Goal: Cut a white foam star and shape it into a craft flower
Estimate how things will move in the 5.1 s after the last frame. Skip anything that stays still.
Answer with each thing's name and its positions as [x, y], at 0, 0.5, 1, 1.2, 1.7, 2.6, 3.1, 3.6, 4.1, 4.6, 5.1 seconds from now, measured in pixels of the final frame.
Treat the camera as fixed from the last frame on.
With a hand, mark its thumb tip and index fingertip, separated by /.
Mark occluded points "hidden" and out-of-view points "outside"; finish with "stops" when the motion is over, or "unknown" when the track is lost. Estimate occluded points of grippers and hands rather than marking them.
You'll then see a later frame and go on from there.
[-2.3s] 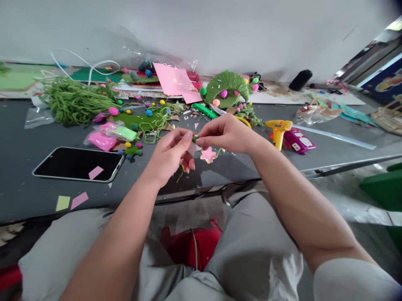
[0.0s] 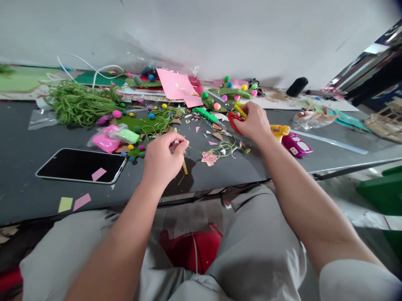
white foam star flower: [185, 148] hidden hidden hidden hidden [192, 147] [189, 146] [191, 145] [192, 145] [195, 148] [192, 151]
red and yellow scissors: [234, 112] [228, 149] [227, 152] [226, 152] [225, 153] [228, 125] [236, 124] stops
green yarn strand: [225, 150] [219, 153] [220, 156] [220, 156] [219, 158] [228, 149] stops
left hand: [186, 143]/[186, 145] [184, 142]/[183, 145] [186, 145]/[185, 146] [186, 145]/[184, 146] [185, 145]/[184, 145] [196, 137]/[191, 137] [196, 136]/[187, 134] [196, 136]/[187, 134] [194, 135]/[189, 134] [195, 145]/[192, 136] [195, 149]/[192, 143]
right hand: [234, 120]/[239, 112] [239, 151]/[238, 144] [237, 156]/[238, 150] [235, 155]/[239, 151] [236, 156]/[240, 153] [230, 130]/[231, 125] [184, 143]/[192, 141] [189, 142]/[193, 142] [189, 140]/[195, 140] [193, 140]/[195, 143] [193, 145]/[194, 147]

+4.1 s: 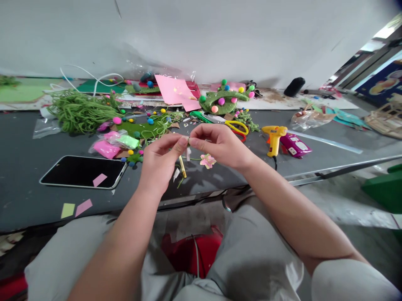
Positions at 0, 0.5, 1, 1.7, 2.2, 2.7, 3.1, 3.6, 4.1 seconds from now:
white foam star flower: [188, 150] [192, 152] [190, 155] [190, 157] [190, 151] [199, 150] [199, 147] [203, 150] [203, 151]
yellow hot glue gun: [274, 135] [274, 135] [274, 135] [274, 135] [274, 135] [274, 134] [271, 135] [248, 149] [246, 150]
left hand: [190, 140]/[186, 138] [192, 150]/[189, 140] [192, 153]/[189, 147] [190, 154]/[190, 149] [187, 151]/[188, 146] [195, 148]/[193, 144] [194, 145]/[191, 141] [198, 148]/[195, 144] [198, 149]/[196, 144]
right hand: [184, 145]/[191, 145] [189, 145]/[192, 147] [190, 149]/[191, 151] [194, 154]/[193, 155] [234, 188]/[244, 188] [260, 142]/[277, 147] [259, 140]/[254, 149] [241, 154]/[237, 169] [239, 157]/[239, 171]

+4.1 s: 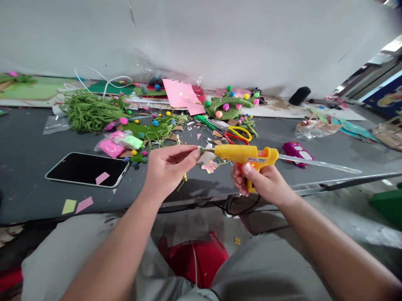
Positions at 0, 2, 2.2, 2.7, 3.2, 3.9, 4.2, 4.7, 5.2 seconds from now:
white foam star flower: [205, 156] [206, 157] [207, 158] [204, 150] [198, 151] [199, 152] [200, 152] [199, 155] [204, 160]
yellow hot glue gun: [249, 158] hidden [274, 142] stops
left hand: [201, 153]/[199, 149] [202, 157]/[202, 152] [202, 158]/[203, 152] [197, 161]/[198, 151] [188, 165]/[191, 152] [190, 166]/[193, 154] [191, 165]/[193, 153] [190, 161]/[190, 153] [196, 161]/[195, 155]

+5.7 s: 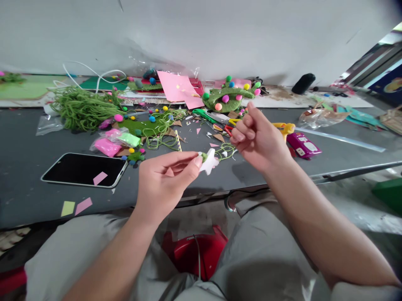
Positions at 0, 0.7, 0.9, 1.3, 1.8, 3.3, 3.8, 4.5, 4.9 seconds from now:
right hand: [249, 96]/[245, 127] [200, 156]/[203, 158] [200, 157]/[203, 157] [201, 156]/[203, 158] [200, 156]/[202, 158] [199, 160]/[202, 159] stops

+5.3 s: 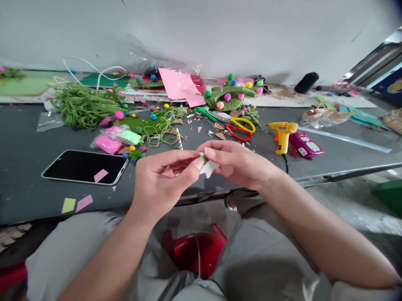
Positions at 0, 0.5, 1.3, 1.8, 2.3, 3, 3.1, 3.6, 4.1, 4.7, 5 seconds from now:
white foam star flower: [208, 166] [208, 166] [206, 166] [206, 166] [205, 166] [204, 165] [204, 165] [206, 165] [205, 164] [205, 161] [190, 154]
left hand: [202, 161]/[204, 155] [201, 161]/[203, 154] [200, 160]/[201, 153] [202, 162]/[203, 155] [199, 163]/[203, 155] [197, 163]/[201, 155] [197, 163]/[201, 155] [197, 163]/[201, 154] [197, 162]/[201, 154] [195, 161]/[199, 153] [182, 151]/[183, 144]
right hand: [203, 152]/[199, 156] [204, 148]/[199, 157] [200, 153]/[197, 156] [200, 155]/[199, 155] [199, 153]/[195, 154] [200, 149]/[194, 157] [200, 150]/[194, 157] [201, 148]/[194, 156] [201, 147]/[192, 157] [208, 139]/[199, 148] [223, 122]/[229, 137]

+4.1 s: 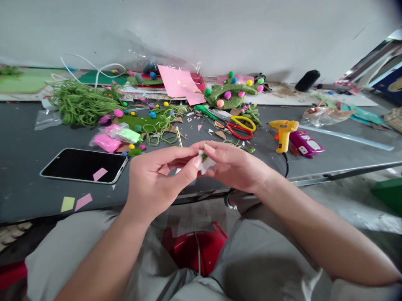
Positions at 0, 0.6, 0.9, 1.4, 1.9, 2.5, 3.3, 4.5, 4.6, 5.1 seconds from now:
white foam star flower: [205, 162] [205, 159] [190, 152] [190, 154] [192, 159] [193, 165] [190, 158] [195, 156] [192, 155] [169, 145]
left hand: [197, 161]/[201, 152] [195, 159]/[199, 151] [182, 149]/[183, 141] [183, 152]/[184, 144] [186, 152]/[186, 147] [195, 156]/[195, 155] [189, 160]/[190, 151] [202, 158]/[198, 151] [199, 156]/[197, 150] [169, 146]/[169, 136]
right hand: [201, 144]/[192, 155] [208, 136]/[199, 146] [224, 120]/[230, 134] [226, 126]/[228, 133] [225, 127]/[229, 141] [230, 122]/[225, 135] [239, 128]/[242, 136] [196, 154]/[201, 154] [193, 151]/[198, 152] [182, 143]/[183, 143]

